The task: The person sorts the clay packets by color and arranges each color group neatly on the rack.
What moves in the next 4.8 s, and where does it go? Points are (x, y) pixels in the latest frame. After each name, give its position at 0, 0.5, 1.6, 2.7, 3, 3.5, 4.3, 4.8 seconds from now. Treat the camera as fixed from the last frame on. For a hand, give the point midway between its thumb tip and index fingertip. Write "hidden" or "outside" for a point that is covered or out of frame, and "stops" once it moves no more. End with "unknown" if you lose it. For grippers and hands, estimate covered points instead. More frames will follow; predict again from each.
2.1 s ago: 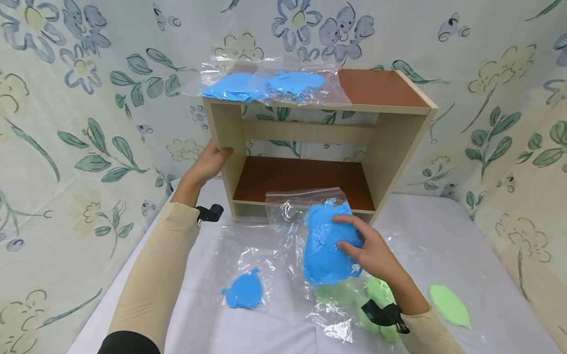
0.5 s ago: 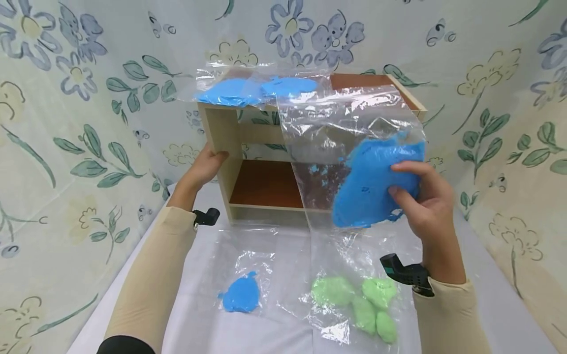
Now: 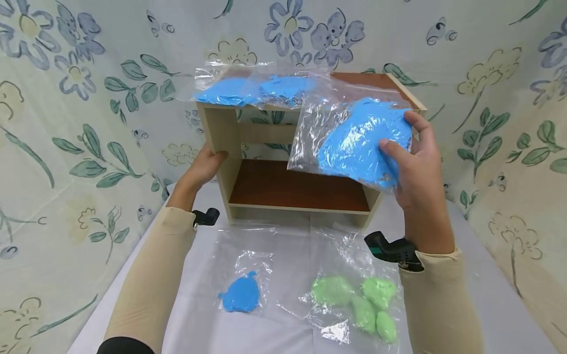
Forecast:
large blue clay packet: (365, 141) (366, 116) (359, 98) (357, 93) stops
right hand: (398, 123) (403, 116) (378, 107) (353, 104) (348, 107) (343, 110) (336, 113) (329, 158)

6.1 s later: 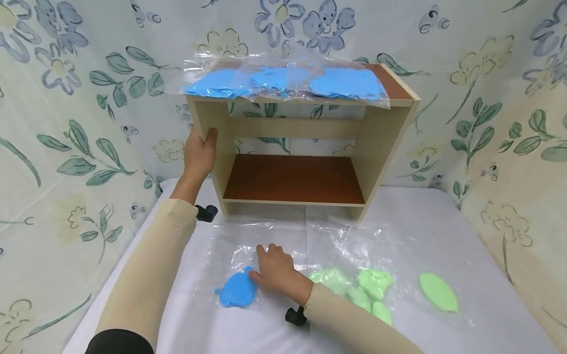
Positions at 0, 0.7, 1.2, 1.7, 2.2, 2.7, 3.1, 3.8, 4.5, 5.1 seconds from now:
small blue clay packet: (237, 288) (246, 286) (255, 285) (255, 280) (268, 268) (271, 273) (273, 274) (284, 271) (332, 221) (382, 211)
right hand: (258, 262) (260, 269) (264, 264) (271, 263) (284, 248) (276, 259) (274, 265) (285, 258) (350, 211) (408, 208)

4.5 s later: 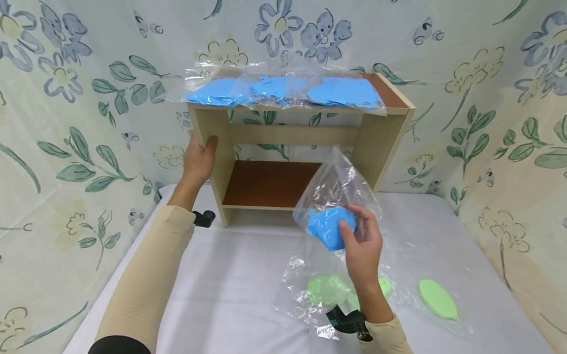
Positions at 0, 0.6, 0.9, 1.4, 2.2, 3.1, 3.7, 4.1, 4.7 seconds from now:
small blue clay packet: (330, 226) (380, 216) (412, 197) (413, 158) (408, 116) (406, 118) (404, 119) (399, 108) (388, 100)
right hand: (348, 216) (405, 213) (437, 196) (442, 148) (435, 92) unknown

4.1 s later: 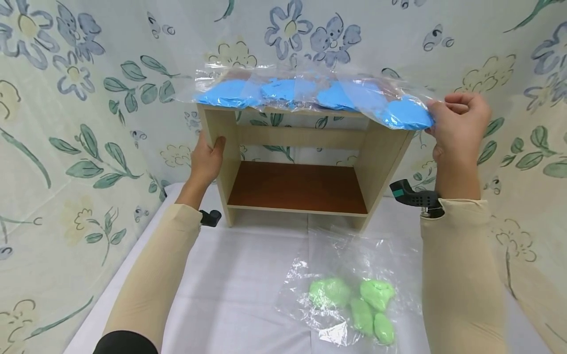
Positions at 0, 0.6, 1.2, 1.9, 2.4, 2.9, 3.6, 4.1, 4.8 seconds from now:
small blue clay packet: (408, 113) (398, 105) (393, 103) (389, 102) (386, 101) (388, 101) stops
right hand: (447, 97) (416, 100) (404, 103) (379, 105) (378, 105) (380, 107) (388, 173) (380, 211) (404, 249)

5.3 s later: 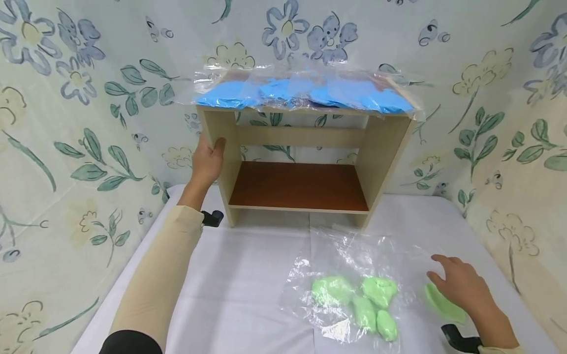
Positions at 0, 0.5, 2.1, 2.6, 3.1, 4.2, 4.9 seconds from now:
oval green clay packet: (443, 303) (441, 300) (435, 292) (436, 291) (439, 284) (371, 245) (329, 230)
right hand: (437, 269) (461, 297) (449, 287) (443, 285) (446, 276) (375, 243) (334, 228)

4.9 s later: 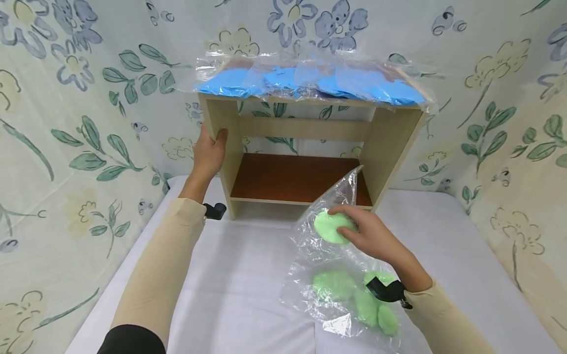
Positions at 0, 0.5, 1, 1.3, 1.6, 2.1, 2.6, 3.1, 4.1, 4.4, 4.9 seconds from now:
oval green clay packet: (334, 226) (316, 206) (294, 186) (282, 183) (283, 193) (266, 178) (261, 188) (261, 188) (249, 180) (251, 179) (252, 175)
right hand: (338, 223) (319, 201) (297, 181) (287, 176) (289, 183) (279, 171) (272, 177) (260, 193) (245, 181) (246, 189) (251, 182)

